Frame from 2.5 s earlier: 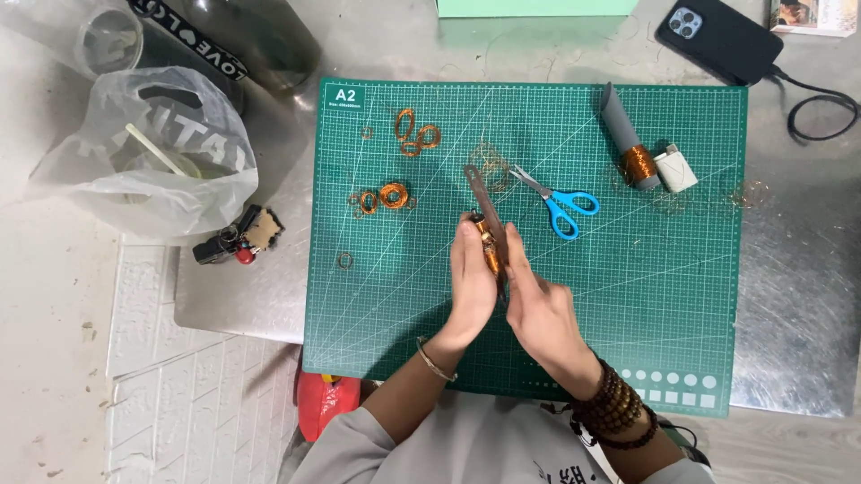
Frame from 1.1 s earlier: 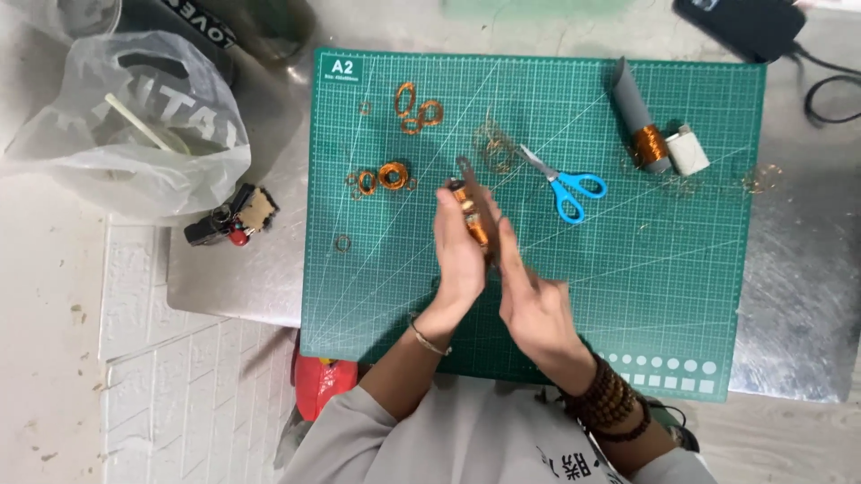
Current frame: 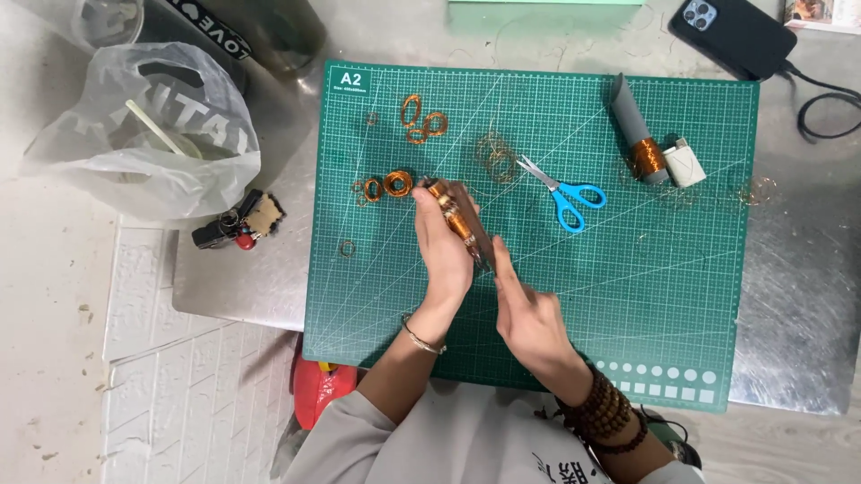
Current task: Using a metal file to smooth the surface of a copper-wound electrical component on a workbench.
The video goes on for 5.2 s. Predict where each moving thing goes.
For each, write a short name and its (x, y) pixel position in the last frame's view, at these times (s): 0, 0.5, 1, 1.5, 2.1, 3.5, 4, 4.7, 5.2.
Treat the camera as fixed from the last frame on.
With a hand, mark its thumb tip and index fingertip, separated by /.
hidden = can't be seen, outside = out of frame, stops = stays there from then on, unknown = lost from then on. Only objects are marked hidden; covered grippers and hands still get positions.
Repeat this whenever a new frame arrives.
copper-wound motor armature: (453, 219) (483, 233) (471, 229) (474, 229) (481, 227) (488, 230) (497, 235) (482, 225) (488, 252)
flat rusty metal file: (475, 229) (488, 223) (485, 221) (486, 216) (504, 204) (492, 211) (507, 209) (496, 227) (504, 247)
left hand: (413, 195)/(456, 193) (458, 209)/(497, 208) (439, 208)/(475, 202) (436, 203)/(480, 200) (435, 197)/(486, 198) (465, 210)/(500, 211) (474, 214)/(507, 218) (448, 196)/(500, 201) (449, 219)/(499, 218)
right hand: (505, 287)/(496, 242) (516, 282)/(508, 237) (512, 283)/(507, 235) (512, 283)/(505, 234) (529, 277)/(527, 226) (520, 276)/(511, 227) (523, 277)/(523, 229) (513, 291)/(521, 243) (528, 310)/(528, 263)

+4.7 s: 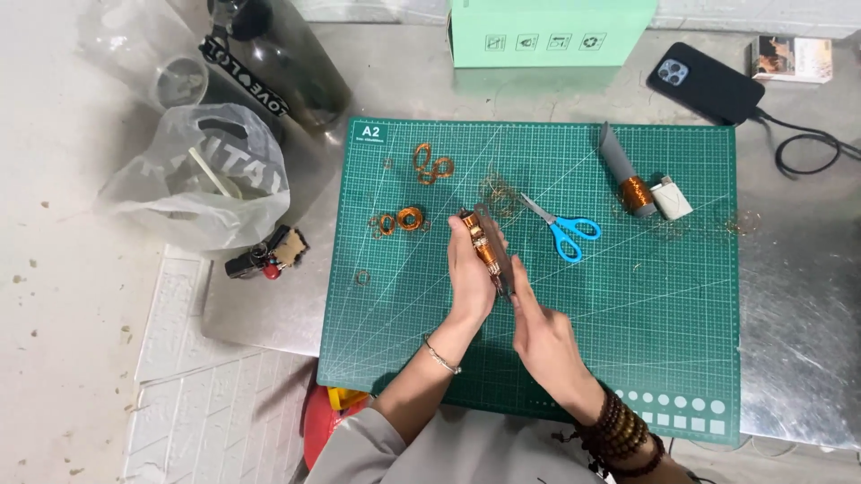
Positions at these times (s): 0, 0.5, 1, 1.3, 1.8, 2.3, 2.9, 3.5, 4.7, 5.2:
copper-wound motor armature: (483, 247) (487, 270) (498, 272) (495, 249) (488, 262) (503, 266) (520, 275) (493, 252) (488, 259) (498, 260)
flat rusty metal file: (496, 250) (504, 268) (512, 268) (539, 253) (510, 267) (515, 257) (529, 247) (511, 265) (509, 273) (506, 260)
left hand: (452, 221)/(499, 226) (452, 239)/(497, 240) (466, 240)/(508, 244) (454, 221)/(499, 223) (447, 237)/(502, 235) (467, 241)/(517, 238) (493, 252)/(531, 247) (456, 222)/(501, 232) (447, 237)/(493, 238) (469, 242)/(503, 238)
right hand: (513, 311)/(518, 263) (528, 327)/(525, 282) (535, 332)/(533, 285) (565, 324)/(562, 279) (534, 334)/(532, 292) (537, 320)/(535, 277) (548, 315)/(545, 269) (541, 331)/(534, 290) (540, 330)/(530, 294) (539, 317)/(525, 279)

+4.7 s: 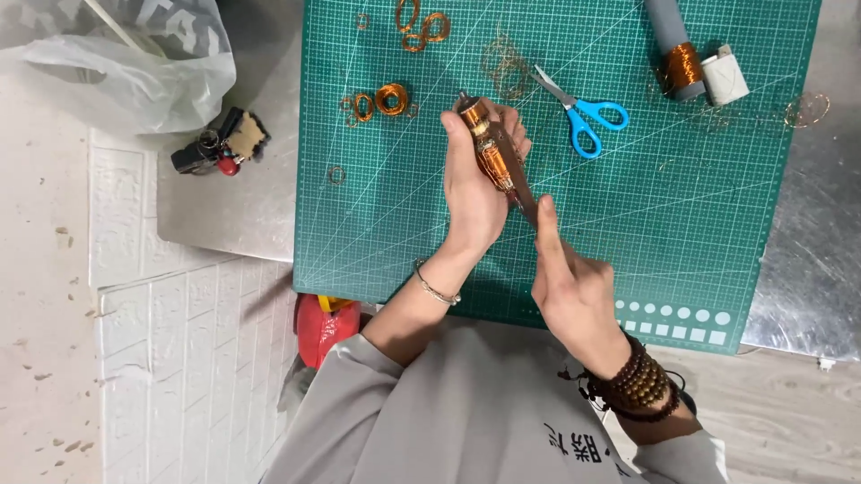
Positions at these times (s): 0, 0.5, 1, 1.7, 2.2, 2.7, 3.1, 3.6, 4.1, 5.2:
copper-wound motor armature: (490, 153) (503, 155) (506, 154) (509, 159) (506, 146) (492, 147) (493, 154) (484, 153) (492, 160) (480, 159)
flat rusty metal file: (515, 173) (512, 156) (516, 149) (513, 139) (520, 144) (544, 165) (528, 176) (503, 165) (509, 161) (528, 181)
left hand: (437, 121)/(498, 124) (466, 130)/(511, 126) (472, 134)/(520, 139) (474, 123)/(518, 142) (477, 116)/(516, 127) (440, 102)/(501, 106) (439, 117)/(500, 116) (432, 117)/(483, 123) (447, 121)/(499, 132) (434, 127)/(490, 125)
right hand: (548, 242)/(540, 200) (547, 227)/(535, 180) (549, 227)/(536, 177) (549, 225)/(536, 171) (541, 224)/(545, 166) (567, 231)/(537, 211) (564, 243)/(548, 237) (540, 238)/(535, 236) (535, 227)/(532, 230) (554, 243)/(544, 249)

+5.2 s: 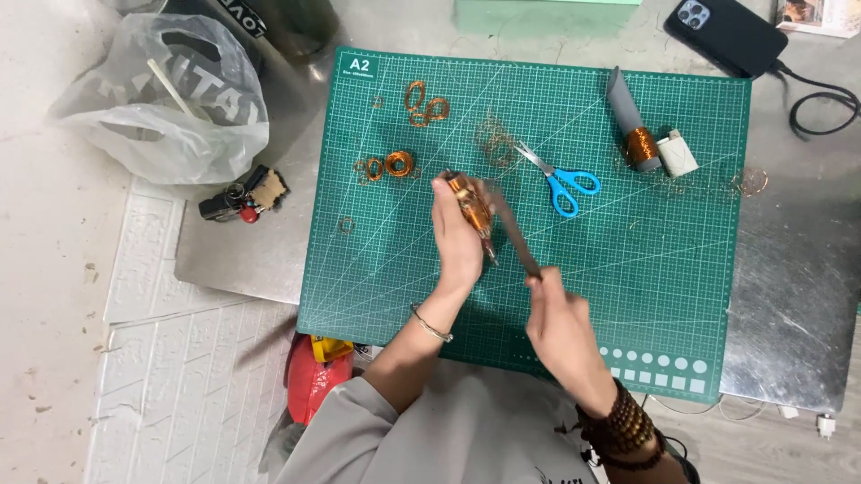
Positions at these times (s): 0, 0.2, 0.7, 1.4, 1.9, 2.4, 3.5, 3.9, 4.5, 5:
copper-wound motor armature: (471, 211) (472, 212) (468, 205) (481, 212) (512, 232) (476, 211) (489, 218) (491, 225) (488, 229) (496, 241)
flat rusty metal file: (513, 231) (501, 238) (497, 225) (494, 213) (515, 201) (493, 219) (498, 206) (497, 209) (487, 218) (489, 223)
left hand: (433, 184)/(480, 184) (428, 181)/(473, 188) (415, 172)/(469, 179) (437, 182)/(486, 189) (484, 199)/(521, 210) (429, 177)/(480, 188) (445, 186)/(496, 194) (448, 189)/(495, 203) (443, 185)/(490, 202) (465, 187)/(506, 212)
right hand: (536, 286)/(528, 291) (529, 292)/(522, 301) (530, 281)/(522, 290) (529, 267)/(522, 275) (539, 261)/(531, 270) (527, 278)/(521, 286) (527, 263)/(522, 275) (527, 262)/(522, 274) (526, 267)/(522, 275) (537, 262)/(530, 269)

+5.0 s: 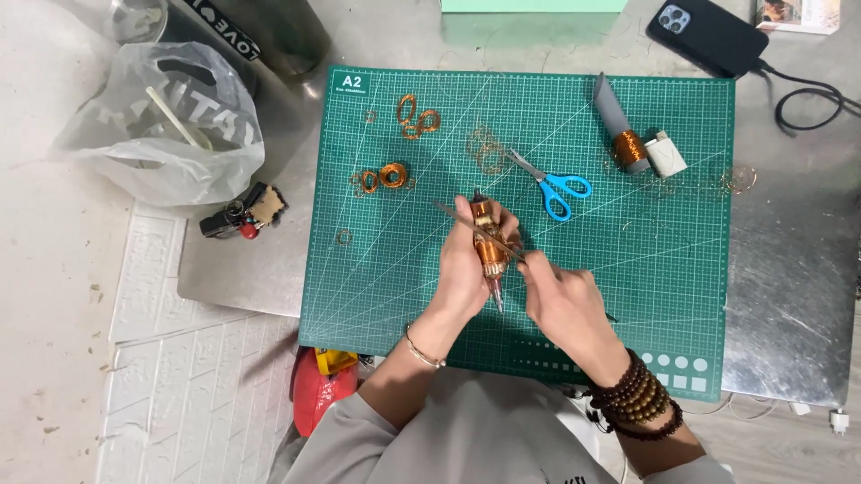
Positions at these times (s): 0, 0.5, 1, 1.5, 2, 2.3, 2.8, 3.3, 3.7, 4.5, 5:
copper-wound motor armature: (488, 249) (476, 241) (486, 246) (478, 244) (490, 245) (493, 254) (484, 243) (425, 194) (445, 210) (454, 207) (427, 192)
flat rusty metal file: (482, 231) (483, 235) (485, 232) (486, 233) (489, 226) (490, 226) (491, 216) (519, 225) (489, 229) (490, 226) (513, 220)
left hand: (455, 197)/(497, 220) (444, 193)/(485, 215) (454, 195)/(494, 219) (443, 191)/(484, 217) (459, 194)/(501, 222) (457, 205)/(502, 232) (450, 208)/(497, 219) (367, 169)/(416, 160) (392, 173)/(447, 185) (402, 175)/(451, 172) (367, 163)/(415, 173)
right hand: (530, 267)/(524, 274) (527, 270)/(523, 279) (530, 270)/(528, 279) (525, 275)/(521, 282) (526, 271)/(521, 279) (523, 276)/(517, 285) (519, 271)/(508, 284) (537, 283)/(524, 297) (518, 283)/(511, 295) (518, 280)/(513, 293) (539, 276)/(530, 286)

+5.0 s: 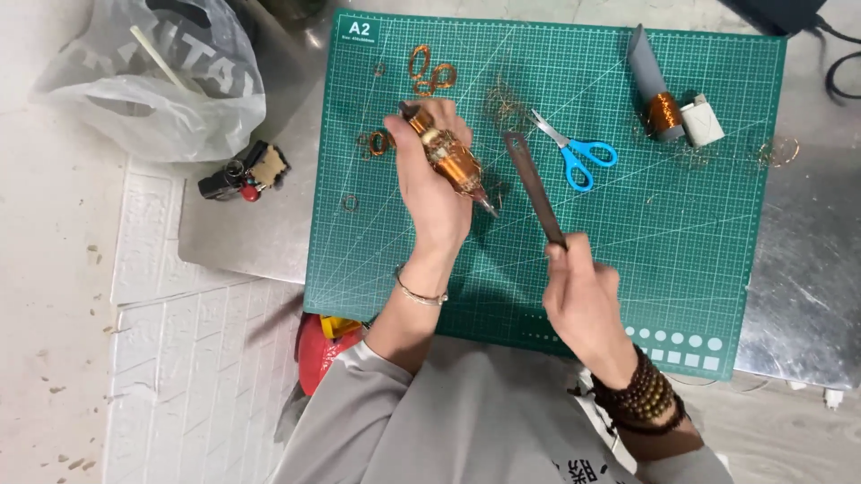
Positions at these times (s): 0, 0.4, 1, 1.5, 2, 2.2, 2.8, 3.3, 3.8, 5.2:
copper-wound motor armature: (448, 156) (485, 184) (442, 158) (489, 196) (483, 186) (507, 192) (499, 212) (479, 201) (478, 206) (490, 212)
flat rusty metal file: (535, 190) (509, 195) (525, 208) (507, 182) (506, 190) (514, 168) (505, 187) (501, 193) (495, 206) (498, 198)
left hand: (382, 121)/(435, 135) (437, 149)/(489, 148) (371, 128)/(430, 134) (442, 161)/(505, 164) (435, 151)/(498, 146) (457, 150)/(525, 146) (452, 175)/(512, 176) (431, 170)/(487, 165) (425, 162)/(486, 173) (445, 185)/(504, 181)
right hand: (561, 251)/(550, 261) (536, 259)/(531, 267) (552, 267)/(541, 278) (536, 246)/(529, 257) (537, 251)/(531, 261) (546, 233)/(537, 242) (538, 246)/(532, 257) (533, 248)/(530, 259) (528, 258)/(522, 270) (528, 251)/(522, 263)

